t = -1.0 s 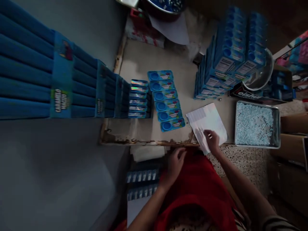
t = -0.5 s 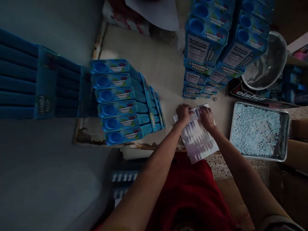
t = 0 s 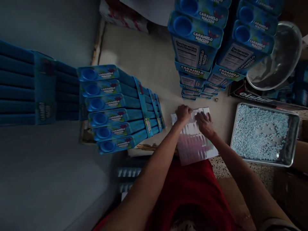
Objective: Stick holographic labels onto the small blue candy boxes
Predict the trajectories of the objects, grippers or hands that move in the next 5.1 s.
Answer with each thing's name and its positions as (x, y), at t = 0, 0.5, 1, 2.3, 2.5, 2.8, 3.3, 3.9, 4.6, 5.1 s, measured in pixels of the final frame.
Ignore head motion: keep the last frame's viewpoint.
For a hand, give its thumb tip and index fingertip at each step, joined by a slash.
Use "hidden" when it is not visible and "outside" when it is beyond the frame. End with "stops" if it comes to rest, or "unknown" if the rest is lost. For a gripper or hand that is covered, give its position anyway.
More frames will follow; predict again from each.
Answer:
holographic label strip: hidden (201, 132) (166, 138) (91, 72) stops
holographic label strip: hidden hidden hidden hidden hidden (3, 82) (90, 87) (96, 89) stops
left hand: (191, 111)/(190, 112) (187, 118)/(195, 122) (150, 144)/(153, 142) (76, 79)/(72, 85) (57, 103)/(60, 86) outside/(35, 100) (86, 89)/(80, 94) (182, 149)/(182, 147) (197, 116)/(198, 114) (196, 116)/(196, 117)
right hand: (199, 122)/(195, 117) (201, 134)/(203, 135) (169, 137)/(182, 136) (73, 37)/(111, 52) outside/(56, 28) outside/(62, 43) (107, 83)/(112, 69) (203, 116)/(205, 117) (204, 120)/(202, 112) (203, 126)/(200, 120)

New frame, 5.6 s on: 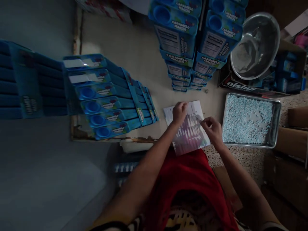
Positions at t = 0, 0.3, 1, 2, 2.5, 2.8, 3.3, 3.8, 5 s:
holographic label strip: (200, 120) (190, 122) (76, 94) (91, 91) stops
holographic label strip: hidden hidden hidden hidden hidden hidden (201, 119) (181, 140) (96, 105)
left hand: (188, 104)/(189, 104) (189, 123)/(187, 122) (53, 90)/(56, 97) (187, 122)/(187, 118) (191, 107)/(190, 107) (190, 107)/(190, 107) (189, 104)/(194, 113) (174, 139)/(172, 139) (145, 140)/(139, 144)
right hand: (202, 123)/(202, 124) (194, 125)/(197, 127) (94, 87)/(107, 93) (194, 115)/(193, 114) (198, 113)/(196, 105) (197, 112)/(194, 107) (202, 123)/(206, 125) (183, 148)/(194, 147) (141, 106)/(151, 103)

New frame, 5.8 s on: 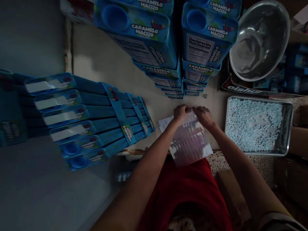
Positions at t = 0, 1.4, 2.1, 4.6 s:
holographic label sheet: (187, 138) (182, 138) (178, 152) (187, 134)
holographic label strip: hidden (195, 112) (199, 147) (84, 142)
left hand: (190, 110)/(190, 110) (191, 111)/(193, 111) (182, 127)/(195, 131) (174, 129)/(164, 126)
right hand: (196, 114)/(193, 109) (199, 119)/(195, 114) (206, 147)/(210, 147) (196, 128)/(203, 124)

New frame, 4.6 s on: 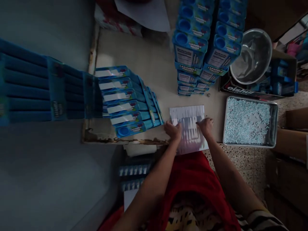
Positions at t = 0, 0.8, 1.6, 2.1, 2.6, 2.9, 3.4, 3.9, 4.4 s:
holographic label sheet: (189, 129) (197, 135) (200, 134) (199, 133) (197, 131) (199, 128) (199, 129) (197, 124) (196, 124)
holographic label strip: hidden hidden hidden hidden hidden hidden hidden (187, 126) (187, 134)
left hand: (179, 124)/(170, 121) (185, 128)/(184, 123) (194, 126)/(194, 122) (194, 123)/(193, 123) (185, 118)/(183, 119) (184, 117)/(184, 117) (184, 119)/(186, 115) unknown
right hand: (198, 123)/(205, 120) (211, 126)/(209, 120) (212, 122)/(211, 122) (204, 120)/(202, 121) (212, 115)/(211, 117) (205, 111)/(204, 108) (183, 121)/(180, 116) (188, 127)/(188, 128) (189, 134)/(196, 135)

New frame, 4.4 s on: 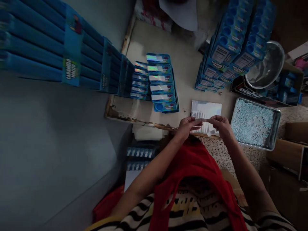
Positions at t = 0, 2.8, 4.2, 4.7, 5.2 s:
six-pack of blue candy boxes: hidden (165, 91) (165, 91) (165, 91) (173, 99)
holographic label strip: (205, 120) (125, 92) stops
holographic label strip: hidden (161, 90) (163, 74) (166, 82) (166, 82)
left hand: (201, 117)/(199, 120) (157, 90)/(159, 93) (155, 75)/(152, 67) (157, 83)/(171, 89) (166, 120)/(168, 119)
right hand: (207, 119)/(211, 123) (155, 63)/(161, 72) (165, 71)/(175, 65) unknown

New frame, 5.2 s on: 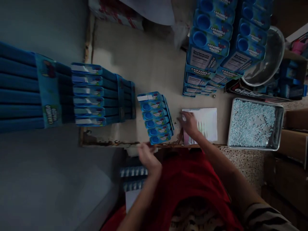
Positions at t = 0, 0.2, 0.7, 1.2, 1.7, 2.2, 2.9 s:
holographic label sheet: (200, 126) (199, 125) (203, 124) (203, 125) (202, 127) (203, 126) (196, 133)
holographic label strip: hidden hidden hidden hidden hidden (188, 117) (190, 126)
left hand: (152, 140)/(156, 136) (194, 142)/(192, 137) (187, 114)/(188, 115) (186, 115)/(188, 115) (184, 118)/(186, 117) (188, 128)/(188, 120) (187, 126)/(186, 129)
right hand: (180, 116)/(179, 111) (197, 119)/(198, 107) (197, 116)/(194, 107) (193, 124)/(190, 119) (206, 127)/(205, 128) (189, 115)/(190, 114) (191, 123)/(195, 113)

